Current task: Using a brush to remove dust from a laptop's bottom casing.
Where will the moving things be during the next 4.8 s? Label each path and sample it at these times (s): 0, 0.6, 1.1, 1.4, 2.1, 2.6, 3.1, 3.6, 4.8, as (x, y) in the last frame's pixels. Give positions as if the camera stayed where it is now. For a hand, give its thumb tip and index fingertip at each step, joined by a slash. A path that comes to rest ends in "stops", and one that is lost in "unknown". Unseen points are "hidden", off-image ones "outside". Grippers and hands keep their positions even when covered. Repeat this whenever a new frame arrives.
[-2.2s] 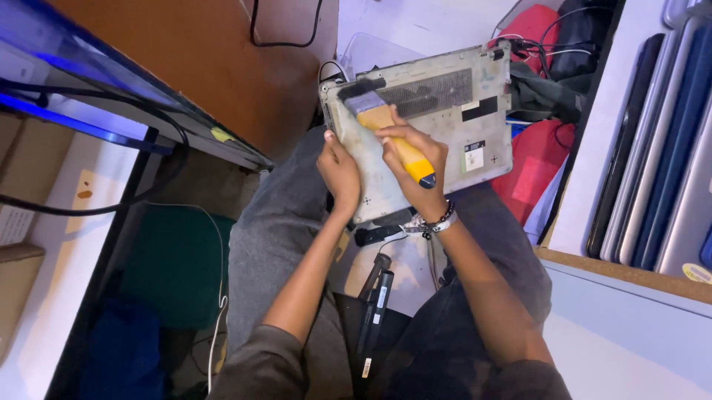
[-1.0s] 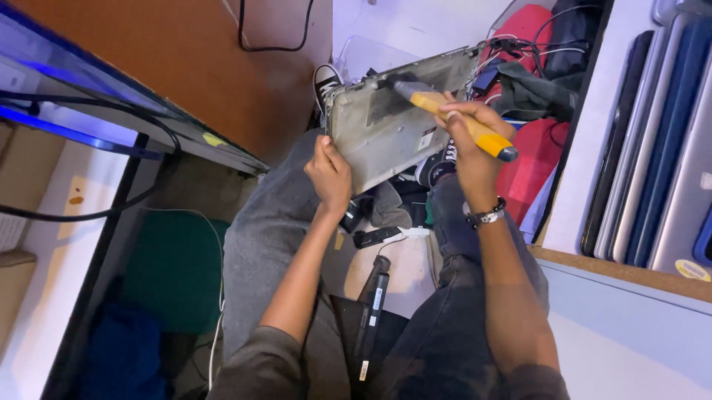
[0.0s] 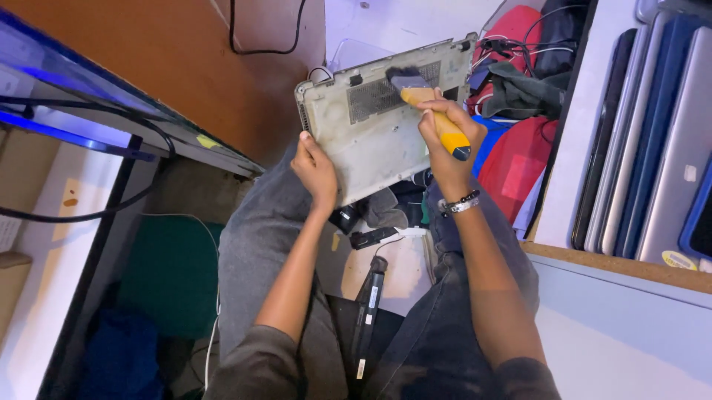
laptop bottom casing: (380, 122) (405, 127) (382, 109) (396, 106) (382, 101) (391, 113) (378, 115) (373, 109) (397, 129)
yellow-handled paintbrush: (429, 107) (392, 118) (479, 85) (360, 128) (367, 139) (510, 101) (447, 109) (426, 116) (473, 101)
left hand: (302, 138)/(318, 151) (295, 136)/(319, 137) (279, 134)/(305, 136) (280, 133)/(306, 134) (276, 133)/(297, 127) (290, 133)/(316, 137) (294, 135)/(314, 142) (287, 135)/(307, 140) (312, 137)/(329, 152)
right hand: (421, 114)/(414, 110) (394, 121)/(387, 120) (474, 98)/(467, 89) (356, 147)/(350, 135) (370, 150)/(365, 145) (523, 91)/(513, 91) (440, 101)/(440, 102) (425, 109)/(420, 110) (474, 85)/(469, 88)

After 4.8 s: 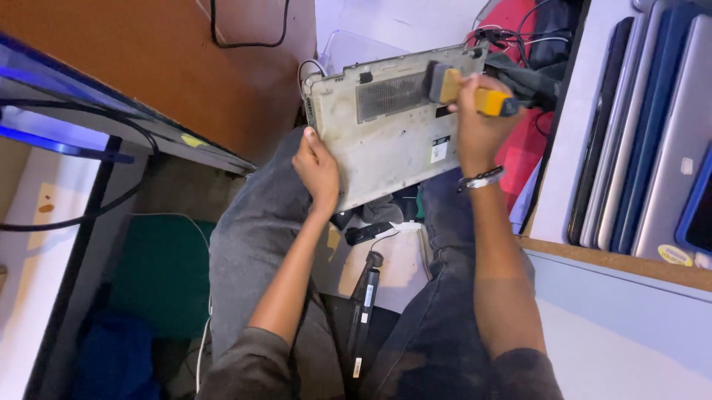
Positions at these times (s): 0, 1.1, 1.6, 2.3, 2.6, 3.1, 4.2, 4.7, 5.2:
laptop bottom casing: (392, 123) (374, 96) (373, 97) (364, 78) (347, 75) (360, 75) (394, 90) (393, 90) (394, 96)
yellow-handled paintbrush: (469, 93) (371, 139) (416, 119) (503, 113) (373, 157) (369, 157) (363, 174) (357, 173) (348, 174)
left hand: (305, 134)/(323, 148) (257, 125)/(286, 130) (264, 123)/(293, 128) (252, 126)/(272, 115) (248, 129)/(258, 115) (253, 127)/(266, 111) (268, 119)/(286, 106) (273, 120)/(289, 108) (283, 118)/(301, 111)
right hand: (470, 77)/(465, 80) (368, 137)/(368, 139) (413, 113)/(409, 118) (496, 100)/(491, 103) (360, 152)/(361, 150) (366, 157)/(361, 158) (353, 176)/(348, 174) (351, 177)/(344, 179) (337, 178)/(331, 171)

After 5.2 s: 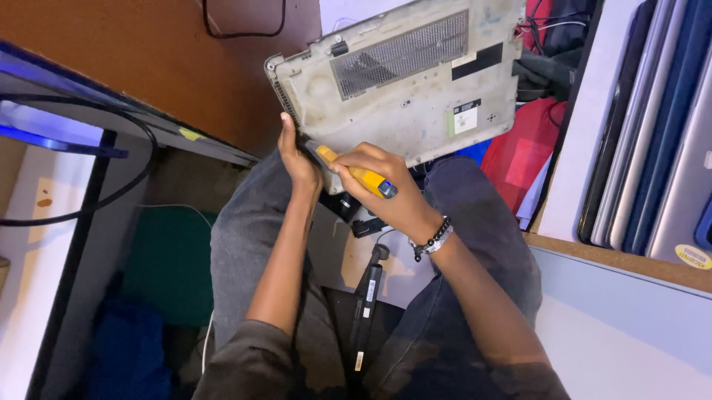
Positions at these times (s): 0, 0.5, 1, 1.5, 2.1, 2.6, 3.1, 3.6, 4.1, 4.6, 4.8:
laptop bottom casing: (398, 87) (398, 78) (390, 92) (359, 72) (361, 69) (375, 101) (425, 121) (445, 138) (443, 143) (426, 154) (428, 149)
yellow-handled paintbrush: (349, 169) (364, 179) (380, 148) (427, 128) (419, 130) (450, 93) (375, 155) (597, 70) (588, 83) (571, 84) (569, 80)
left hand: (284, 112)/(303, 104) (279, 114)/(298, 103) (282, 111)/(305, 107) (249, 113)/(263, 99) (248, 118)/(268, 105) (273, 115)/(295, 118) (316, 116)/(338, 128) (329, 125)/(357, 144) (313, 126)/(324, 121) (301, 102)/(310, 110) (302, 98)/(313, 107)
right hand: (337, 173)/(332, 166) (359, 185)/(354, 186) (372, 148)/(366, 142) (409, 138)/(410, 128) (407, 142)/(406, 133) (449, 79)/(441, 79) (352, 155)/(346, 139) (590, 50)/(595, 33) (569, 64)/(575, 49) (545, 63)/(547, 55) (551, 59)/(553, 44)

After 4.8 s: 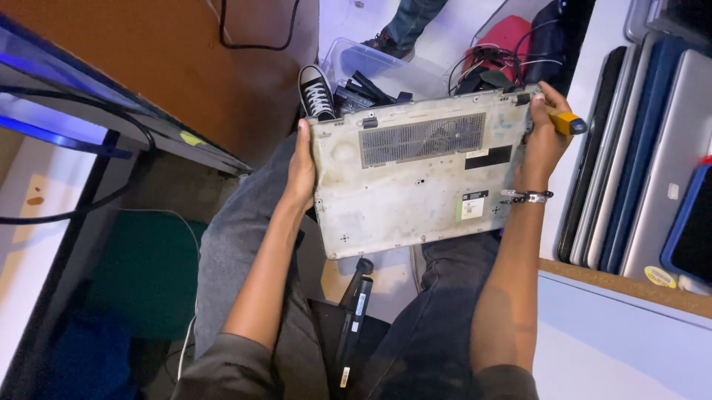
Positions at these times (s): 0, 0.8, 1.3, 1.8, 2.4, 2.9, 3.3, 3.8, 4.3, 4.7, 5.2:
laptop bottom casing: (423, 171) (397, 157) (393, 154) (374, 154) (394, 163) (396, 169) (391, 168) (390, 168) (387, 155) (385, 156) (378, 162)
yellow-handled paintbrush: (556, 117) (421, 150) (375, 164) (393, 147) (375, 179) (395, 158) (429, 154) (398, 155) (400, 165) (420, 159) (427, 159)
left hand: (305, 116)/(312, 123) (296, 106)/(306, 114) (293, 128)/(330, 112) (301, 121)/(310, 118) (323, 154)/(325, 145) (324, 120)/(344, 127) (319, 123)/(333, 131) (315, 124)/(330, 136) (312, 126)/(341, 155) (314, 134)/(331, 166) (339, 144)/(338, 174)
right hand: (540, 96)/(543, 83) (418, 134)/(426, 117) (367, 150)/(365, 138) (380, 133)/(381, 126) (348, 171)/(338, 181) (383, 148)/(373, 128) (399, 140)/(393, 135) (389, 146)/(378, 144) (378, 157)/(376, 154) (387, 150)/(397, 145) (394, 149)/(403, 149)

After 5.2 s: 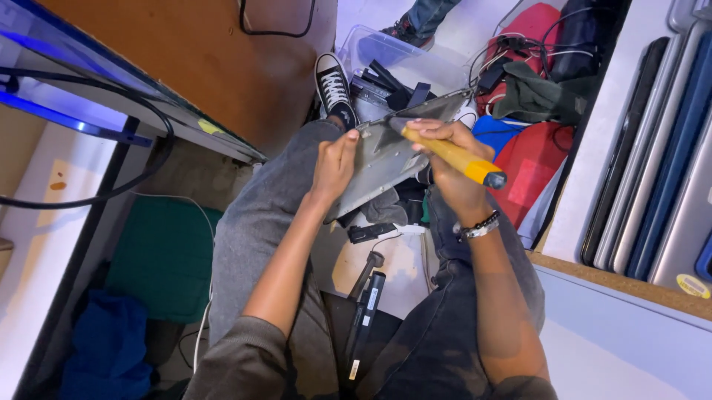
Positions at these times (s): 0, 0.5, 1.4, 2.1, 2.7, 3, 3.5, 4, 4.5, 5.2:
laptop bottom casing: (392, 152) (391, 153) (392, 159) (393, 167) (393, 166) (399, 165) (392, 168) (395, 137) (395, 128) (396, 139)
yellow-handled paintbrush: (445, 150) (433, 150) (473, 128) (458, 138) (459, 125) (497, 125) (461, 144) (496, 147) (449, 163) (472, 147)
left hand: (352, 133)/(350, 165) (350, 126)/(352, 157) (357, 133)/(361, 156) (364, 141)/(371, 143) (367, 141)/(373, 143) (368, 139)/(374, 142) (375, 148)/(374, 141) (367, 141)/(369, 133) (365, 139)/(365, 130) (369, 143)/(368, 135)
right hand: (411, 139)/(420, 139) (401, 135)/(408, 134) (439, 115)/(456, 118) (413, 124)/(423, 127) (429, 117)/(440, 118) (461, 105)/(474, 106) (387, 138)/(393, 121) (430, 121)/(448, 111) (395, 141)/(423, 143) (418, 127)/(445, 133)

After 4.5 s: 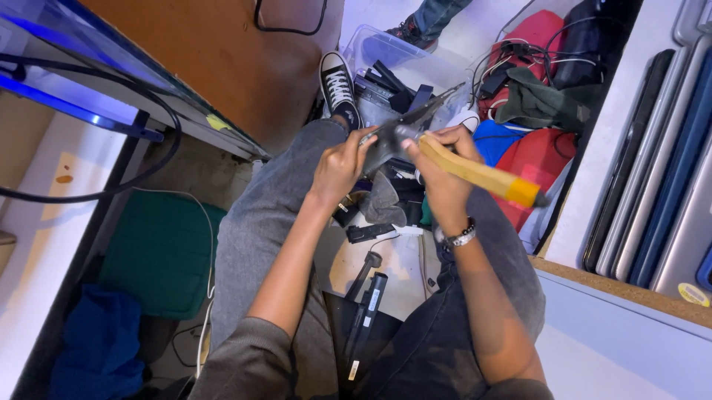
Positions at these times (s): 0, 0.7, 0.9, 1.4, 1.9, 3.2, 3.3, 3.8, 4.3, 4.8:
laptop bottom casing: (405, 130) (404, 141) (401, 143) (410, 148) (413, 151) (397, 123) (398, 115) (400, 94) (397, 97) (407, 102)
yellow-handled paintbrush: (458, 167) (481, 152) (464, 146) (471, 142) (467, 159) (486, 156) (483, 156) (489, 148) (490, 146) (472, 142)
left hand: (374, 139)/(374, 130) (378, 143)/(376, 136) (378, 145)/(379, 138) (381, 150)/(381, 145) (387, 152)/(385, 146) (408, 188)/(423, 173) (408, 191)/(426, 178) (411, 193)/(430, 184) (410, 190)/(432, 182) (370, 142)/(374, 133)
right hand: (404, 143)/(433, 146) (428, 130)/(456, 137) (413, 129)/(435, 131) (426, 119)/(448, 121) (429, 123)/(435, 115) (450, 130)/(454, 119) (457, 133)/(451, 131) (474, 132)/(466, 136) (468, 131)/(462, 131) (424, 123)/(448, 97)

